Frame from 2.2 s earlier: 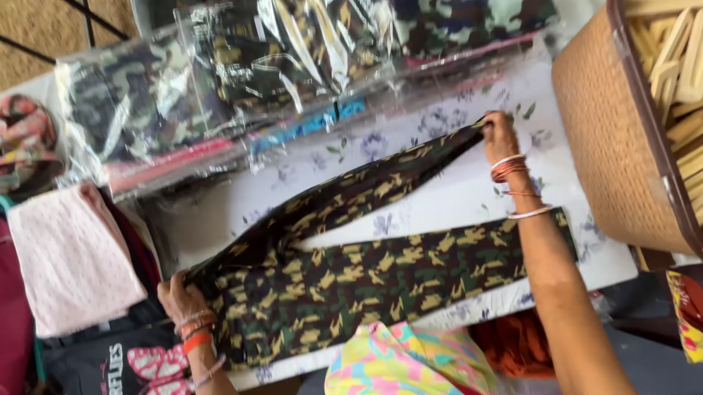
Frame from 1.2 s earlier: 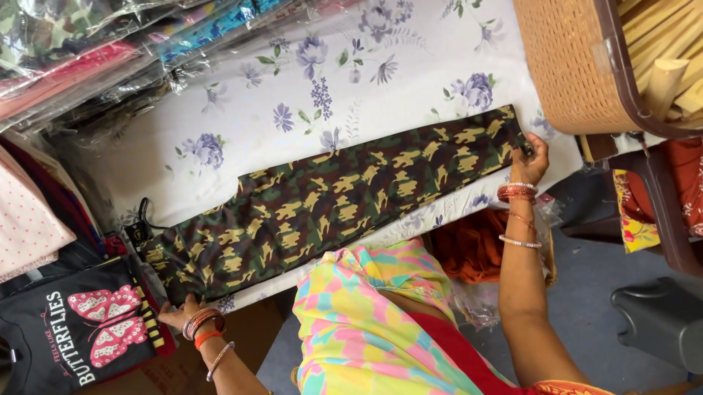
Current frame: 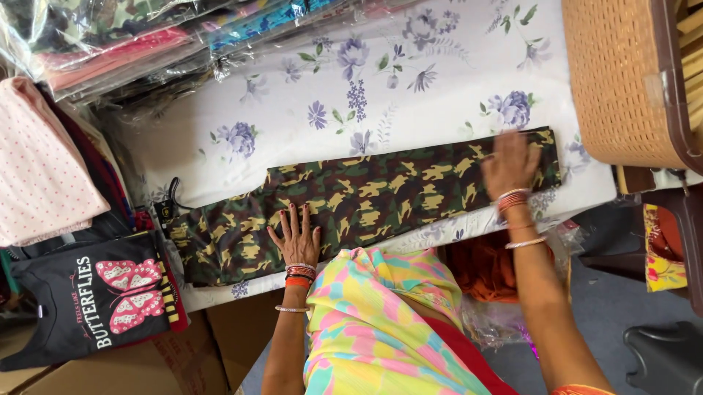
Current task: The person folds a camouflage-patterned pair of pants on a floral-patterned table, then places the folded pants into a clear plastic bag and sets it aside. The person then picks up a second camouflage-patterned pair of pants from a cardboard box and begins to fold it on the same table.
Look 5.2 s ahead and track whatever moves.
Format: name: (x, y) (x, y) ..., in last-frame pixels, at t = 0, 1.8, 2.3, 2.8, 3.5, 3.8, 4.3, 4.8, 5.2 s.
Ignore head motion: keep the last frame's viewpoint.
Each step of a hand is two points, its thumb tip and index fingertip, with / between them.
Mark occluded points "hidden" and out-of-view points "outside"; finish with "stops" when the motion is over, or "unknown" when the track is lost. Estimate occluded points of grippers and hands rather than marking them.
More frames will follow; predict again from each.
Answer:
camouflage pants with drawstring and tag: (357, 203) (364, 173) (374, 161) (373, 167) (372, 177) (367, 173) (360, 174) stops
right hand: (485, 157)/(503, 129) (511, 122)/(535, 97) (518, 102)/(543, 79) (517, 102)/(544, 78) (541, 152)/(576, 132) (537, 143)/(565, 135) (540, 147)/(558, 130) (537, 135)/(538, 126) (565, 114)/(577, 107)

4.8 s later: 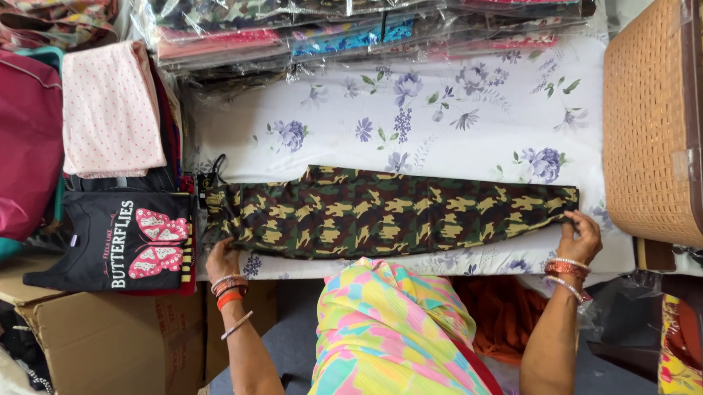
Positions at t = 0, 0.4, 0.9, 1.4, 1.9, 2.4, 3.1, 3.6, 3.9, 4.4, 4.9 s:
camouflage pants with drawstring and tag: (384, 214) (391, 213) (394, 212) (387, 197) (376, 204) (368, 202) (379, 200) (374, 195) (366, 189) (357, 188) (353, 178)
left hand: (238, 248)/(230, 238) (202, 255)/(196, 248) (222, 197)/(217, 196) (218, 180)/(200, 161) (224, 232)/(206, 239) (276, 218)/(251, 206) (331, 221)/(307, 199) (270, 168)/(250, 154) (255, 159)/(234, 144) (267, 156)/(245, 146) (316, 204)/(302, 178)
right hand: (566, 221)/(568, 213) (598, 209)/(611, 206) (584, 186)/(592, 185) (564, 179)/(577, 175) (550, 205)/(567, 191) (487, 197)/(517, 177) (525, 171)/(557, 154) (496, 178)/(532, 164) (494, 173)/(529, 158) (463, 170)/(497, 154) (429, 194)/(440, 165)

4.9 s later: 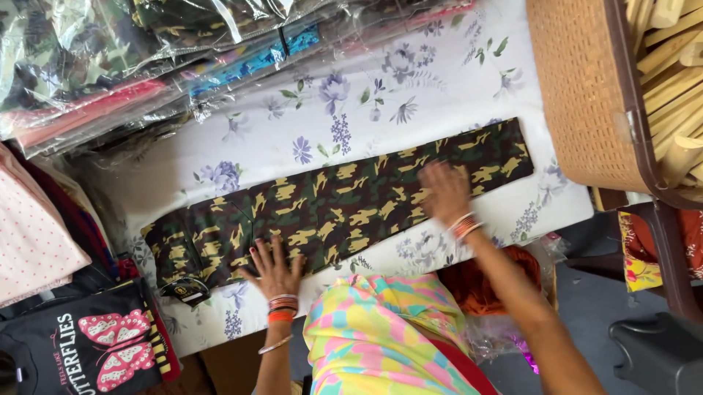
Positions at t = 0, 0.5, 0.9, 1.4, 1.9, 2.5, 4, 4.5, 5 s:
camouflage pants with drawstring and tag: (335, 214) (341, 214) (342, 224) (343, 227) (337, 229) (325, 130) (351, 190) (361, 197) (354, 199)
left hand: (305, 255)/(281, 234) (292, 255)/(267, 236) (192, 240)/(188, 210) (177, 248)/(180, 234) (171, 247)/(169, 233) (130, 231)/(133, 224) (345, 211)/(333, 186) (345, 220)/(332, 196) (283, 192)/(260, 174)
right hand: (419, 204)/(422, 171) (490, 148)/(513, 121) (507, 150)/(490, 127) (509, 153)/(493, 149) (504, 150)/(506, 143) (521, 91)/(523, 83) (398, 181)/(396, 151) (503, 129)/(530, 107) (497, 129)/(522, 107)

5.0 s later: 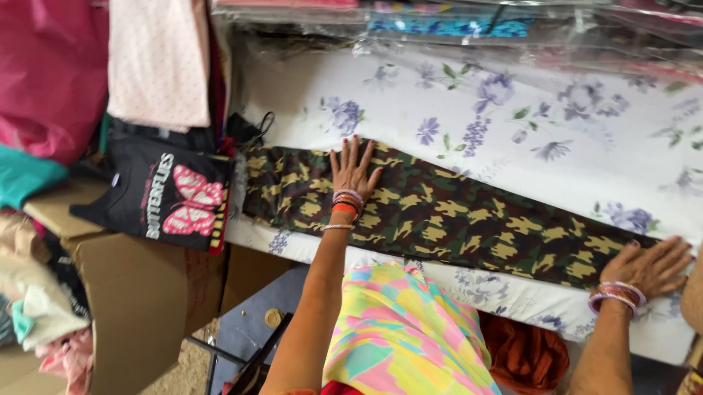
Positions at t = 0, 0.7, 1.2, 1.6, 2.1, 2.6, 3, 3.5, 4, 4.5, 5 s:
camouflage pants with drawstring and tag: (439, 214) (444, 207) (445, 209) (453, 204) (450, 207) (444, 205) (447, 204) (449, 211) (445, 212) (447, 206) (441, 201)
left hand: (381, 167)/(371, 139) (295, 167)/(275, 151) (292, 172)/(290, 149) (380, 141)/(383, 114) (370, 156)/(377, 154) (392, 183)/(394, 153) (394, 182)/(390, 153) (377, 178)/(362, 147) (408, 192)/(395, 154) (409, 187)/(397, 149) (413, 190)/(408, 153)
right hand: (638, 241)/(684, 237) (613, 241)/(668, 242) (606, 239)/(660, 238) (613, 237)/(667, 234) (610, 236)/(662, 233) (570, 213)/(626, 208) (392, 184)/(402, 152) (396, 191)/(406, 159) (424, 202)/(433, 171) (636, 235)/(683, 228) (655, 247)/(692, 252)

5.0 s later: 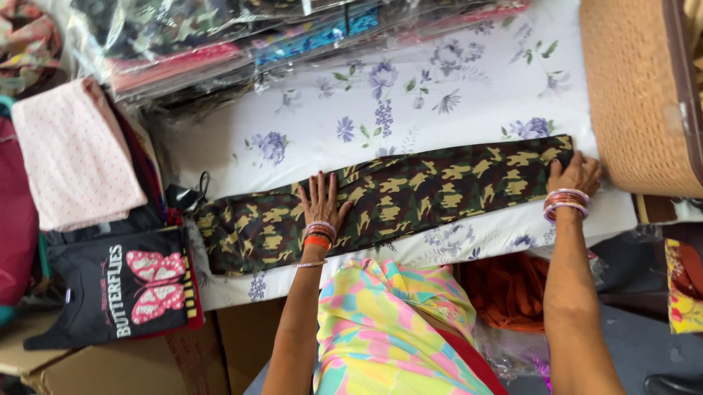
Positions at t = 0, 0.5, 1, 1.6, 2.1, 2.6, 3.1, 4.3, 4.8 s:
camouflage pants with drawstring and tag: (379, 201) (374, 207) (357, 213) (307, 227) (302, 228) (305, 228) (305, 230) (320, 224) (380, 212)
left hand: (351, 202)/(332, 173) (350, 202)/(332, 173) (348, 202)/(332, 174) (344, 213)/(342, 210) (309, 211)/(308, 204) (296, 222)/(290, 214) (291, 227)/(283, 215) (347, 229)/(330, 208) (378, 209)/(379, 196)
right hand: (553, 160)/(578, 151) (551, 168)/(568, 166) (499, 173)/(502, 158) (343, 246)/(336, 213) (427, 200)/(426, 192) (395, 213)/(401, 185) (395, 208)/(403, 180) (405, 192)/(411, 180) (485, 181)/(489, 176)

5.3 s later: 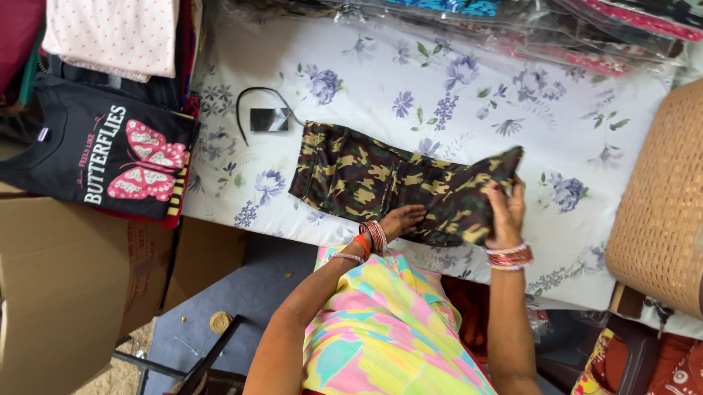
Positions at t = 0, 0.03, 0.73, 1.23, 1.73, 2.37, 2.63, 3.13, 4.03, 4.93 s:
camouflage pants with drawstring and tag: (404, 187) (402, 186) (363, 172) (360, 166) (358, 170) (361, 165) (358, 166) (361, 166) (428, 186) (431, 187)
left hand: (415, 216)/(423, 205) (413, 222)/(422, 208) (387, 227)/(397, 221) (354, 205)/(358, 213) (362, 158)/(357, 125) (316, 139)/(299, 124) (324, 148)/(302, 127) (316, 146)/(300, 132) (328, 153)/(307, 127) (296, 139)/(276, 124)
right hand: (489, 187)/(498, 171) (480, 184)/(491, 165) (324, 163)/(339, 139) (372, 161)/(373, 139) (418, 152)/(420, 147) (376, 161)/(393, 133) (366, 165)/(385, 134) (394, 183)/(423, 157) (445, 195)/(460, 175) (408, 209)/(415, 182)

